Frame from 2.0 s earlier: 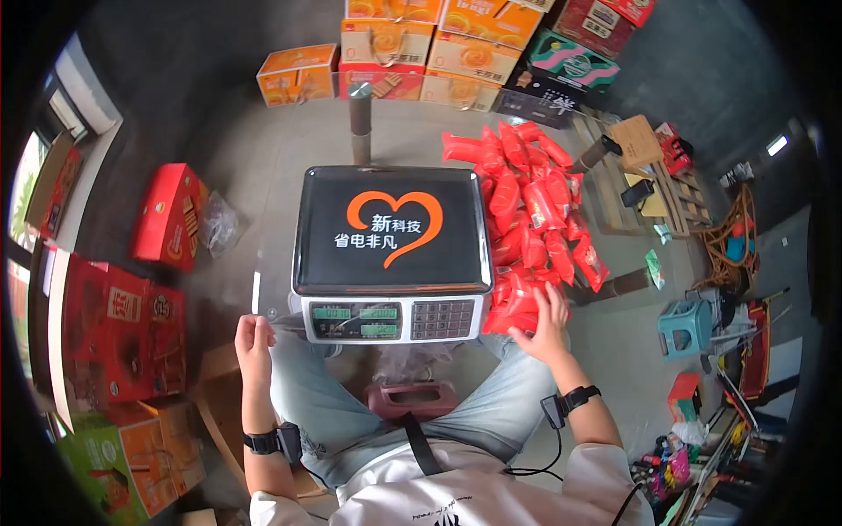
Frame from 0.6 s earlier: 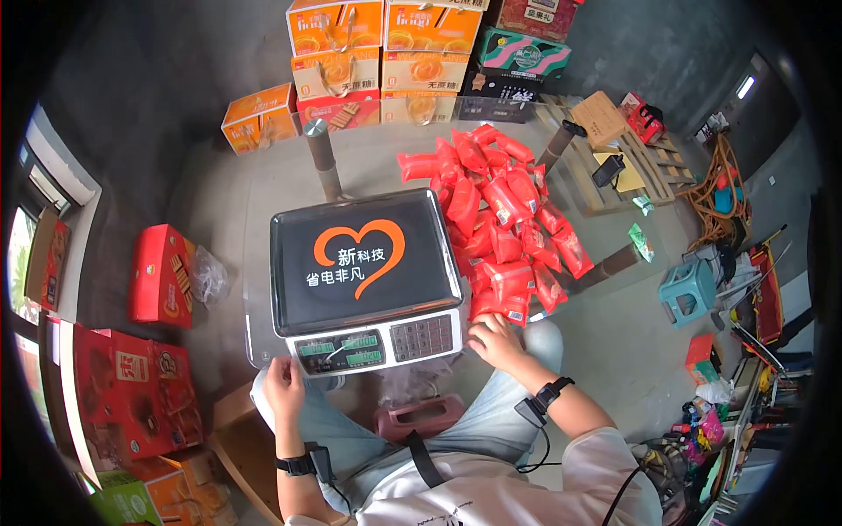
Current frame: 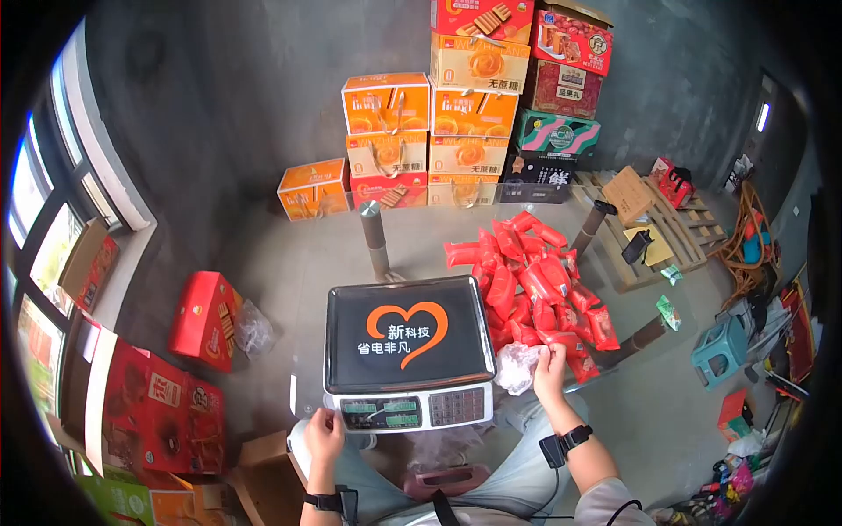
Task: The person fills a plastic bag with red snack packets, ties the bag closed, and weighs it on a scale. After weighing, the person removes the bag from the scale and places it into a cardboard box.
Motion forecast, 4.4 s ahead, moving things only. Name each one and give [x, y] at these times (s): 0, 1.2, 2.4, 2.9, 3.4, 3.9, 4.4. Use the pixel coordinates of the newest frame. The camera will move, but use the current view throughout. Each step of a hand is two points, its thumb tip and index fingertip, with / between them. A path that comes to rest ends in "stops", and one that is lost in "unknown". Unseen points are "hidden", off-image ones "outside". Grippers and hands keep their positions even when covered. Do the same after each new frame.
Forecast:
clear plastic bag: [517, 367] [503, 411] [500, 414] [503, 417] [498, 419] [500, 419] hidden
left hand: [337, 415]/[333, 421] outside outside outside outside unknown
right hand: [544, 348]/[546, 349] [538, 391]/[536, 390] [530, 395]/[532, 394] [532, 396]/[534, 396] [528, 397]/[529, 398] [525, 399]/[528, 400] unknown

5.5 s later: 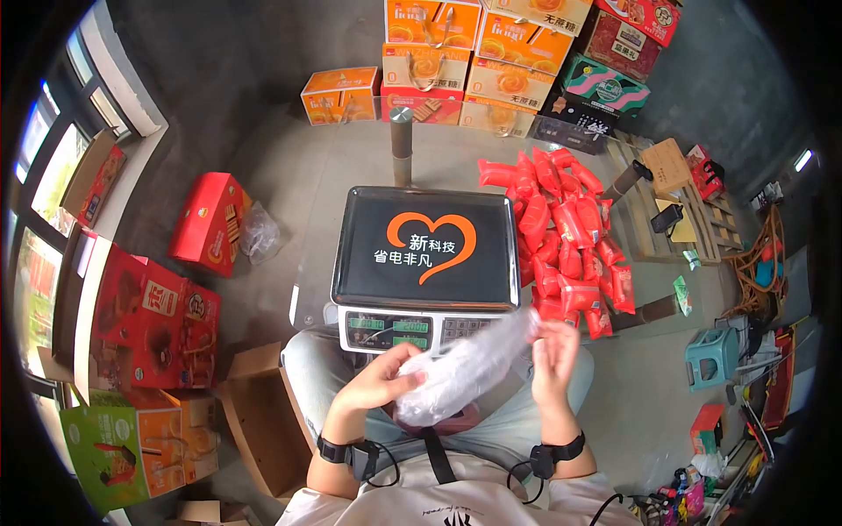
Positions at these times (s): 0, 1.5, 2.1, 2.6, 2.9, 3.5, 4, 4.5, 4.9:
clear plastic bag: [460, 372] [483, 396] [436, 273] [447, 283] [438, 283] [450, 261] [425, 251] [428, 258] [418, 256]
red snack packet: [580, 295] [580, 295] [580, 295] [578, 294] [585, 298] [479, 322] [432, 266] stops
red snack packet: [555, 313] [555, 313] [555, 313] [555, 313] [555, 313] [555, 313] [555, 313] [545, 322] [532, 379]
left hand: [426, 388]/[428, 373] [367, 375]/[371, 369] [345, 340]/[351, 314] [375, 335]/[374, 325] [369, 322]/[375, 312] [454, 363]/[476, 332] [364, 317]/[377, 311] [383, 337]/[396, 339] [387, 360]/[367, 310]
right hand: [533, 346]/[548, 326] [613, 328]/[598, 319] [547, 328]/[554, 314] [561, 304]/[590, 283] [572, 302]/[591, 291] [477, 352]/[488, 341] [516, 351]/[517, 341] [547, 337]/[563, 314] [507, 391]/[535, 350]

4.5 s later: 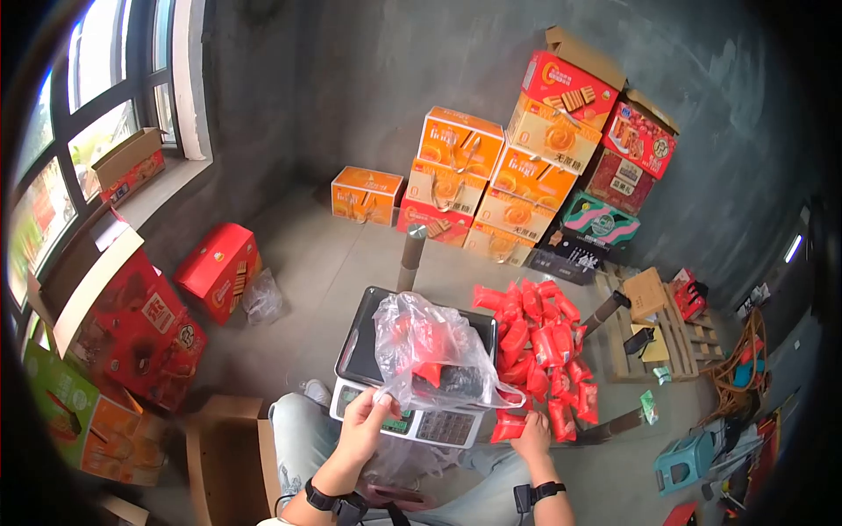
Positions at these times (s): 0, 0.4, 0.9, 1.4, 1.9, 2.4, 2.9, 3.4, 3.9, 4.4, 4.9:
clear plastic bag: [432, 350] [425, 347] [418, 350] [413, 351] [406, 350] [416, 348] [420, 353] [419, 354] [432, 351] [420, 353] [426, 355]
red snack packet: [513, 425] [496, 460] [419, 343] [400, 333] [400, 333] [400, 333] [400, 333] [400, 333] hidden hidden hidden
red snack packet: hidden hidden hidden [511, 398] [507, 423] [436, 378] [393, 379] stops
red snack packet: hidden hidden hidden hidden [526, 394] [526, 394] [528, 395] [533, 398] [441, 385] hidden hidden
left hand: [386, 400]/[395, 405] [387, 416]/[377, 378] [403, 437]/[398, 392] [393, 418]/[375, 378] [384, 414]/[361, 373] [405, 426]/[398, 386] [395, 428]/[373, 384] [389, 429]/[355, 381] [411, 447]/[390, 389] [399, 441]/[383, 392] [403, 443]/[377, 390]
right hand: [513, 437]/[530, 417] [474, 467]/[501, 435] [428, 391]/[454, 360] [503, 420]/[511, 391] [497, 430]/[512, 412] [439, 415]/[435, 391] [516, 411]/[535, 395] [517, 405]/[531, 400] [440, 412]/[445, 389] [499, 402]/[511, 391] [496, 396]/[502, 380]

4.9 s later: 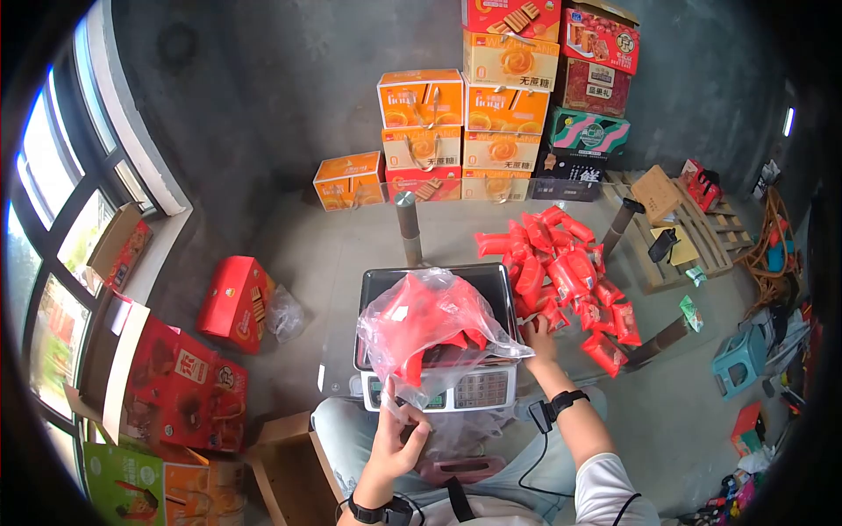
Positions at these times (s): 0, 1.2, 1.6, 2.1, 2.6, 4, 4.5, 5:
clear plastic bag: [424, 329] [426, 331] [428, 318] [424, 246] [442, 314] [444, 323] stops
red snack packet: [543, 320] [476, 334] [475, 313] hidden hidden hidden hidden hidden
left hand: [425, 425]/[385, 379] [435, 433]/[405, 386] [347, 339]/[351, 349] [335, 179]/[346, 179] [448, 359]/[456, 359] [453, 383]/[451, 378] [453, 389]/[448, 384] [442, 379]/[436, 375]
right hand: [526, 344]/[528, 325] [478, 362]/[491, 334] [534, 299]/[528, 296] [497, 171]/[490, 172] [460, 358]/[461, 346] [467, 396]/[462, 375] [464, 393]/[467, 386] [466, 383]/[468, 377]

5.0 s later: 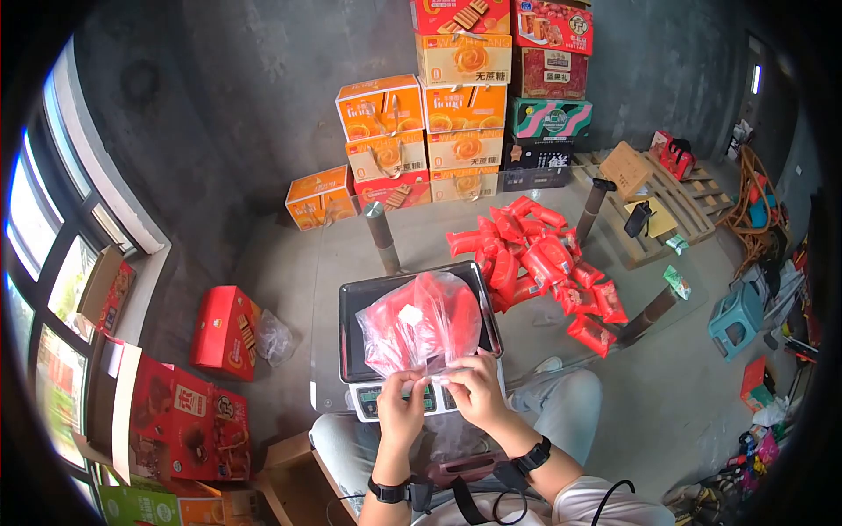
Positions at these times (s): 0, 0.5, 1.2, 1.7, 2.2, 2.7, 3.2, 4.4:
clear plastic bag: [421, 325] [418, 320] [409, 321] [412, 322] [411, 301] [413, 302] [414, 298] [420, 355]
left hand: [423, 382]/[417, 378] [379, 349]/[380, 355] [344, 325]/[340, 306] [354, 330]/[353, 325] [397, 320]/[375, 301] [320, 394]/[322, 392] [407, 323]/[394, 310] [414, 385]/[405, 381]
right hand: [447, 383]/[447, 377] [471, 354]/[468, 359] [471, 345]/[487, 350] [467, 353]/[480, 340] [440, 328]/[441, 291] [563, 342]/[565, 342] [536, 352]/[538, 353] [434, 380]/[441, 366]

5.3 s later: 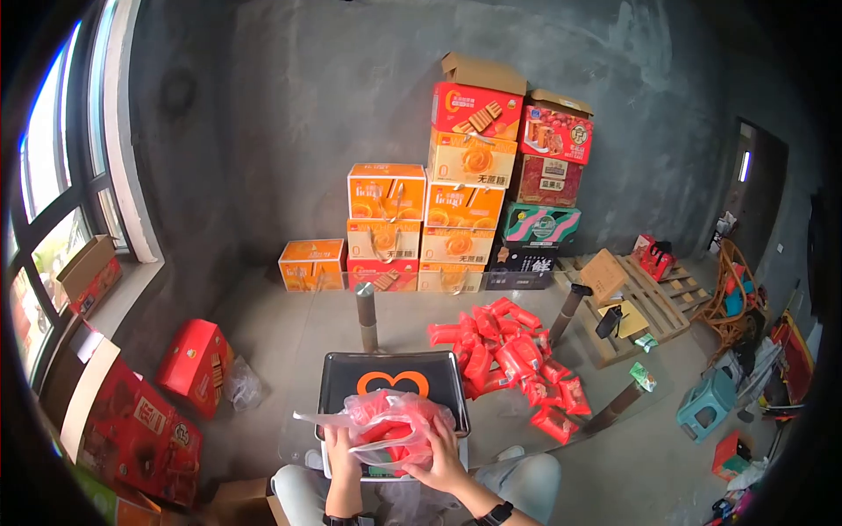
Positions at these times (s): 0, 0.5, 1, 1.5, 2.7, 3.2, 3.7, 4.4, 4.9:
clear plastic bag: [389, 429] [386, 421] [291, 460] outside outside outside [385, 419] [406, 420] [432, 442]
left hand: [343, 427]/[340, 415] [330, 426]/[345, 416] [198, 457]/[216, 446] outside outside outside [342, 485]/[339, 481] [411, 426]/[382, 387] [387, 420]/[388, 404]
right hand: [409, 460]/[431, 427] [427, 433]/[420, 429] [333, 453]/[322, 455] outside outside outside [427, 423]/[447, 418] [431, 486]/[435, 485] [468, 470]/[474, 450]

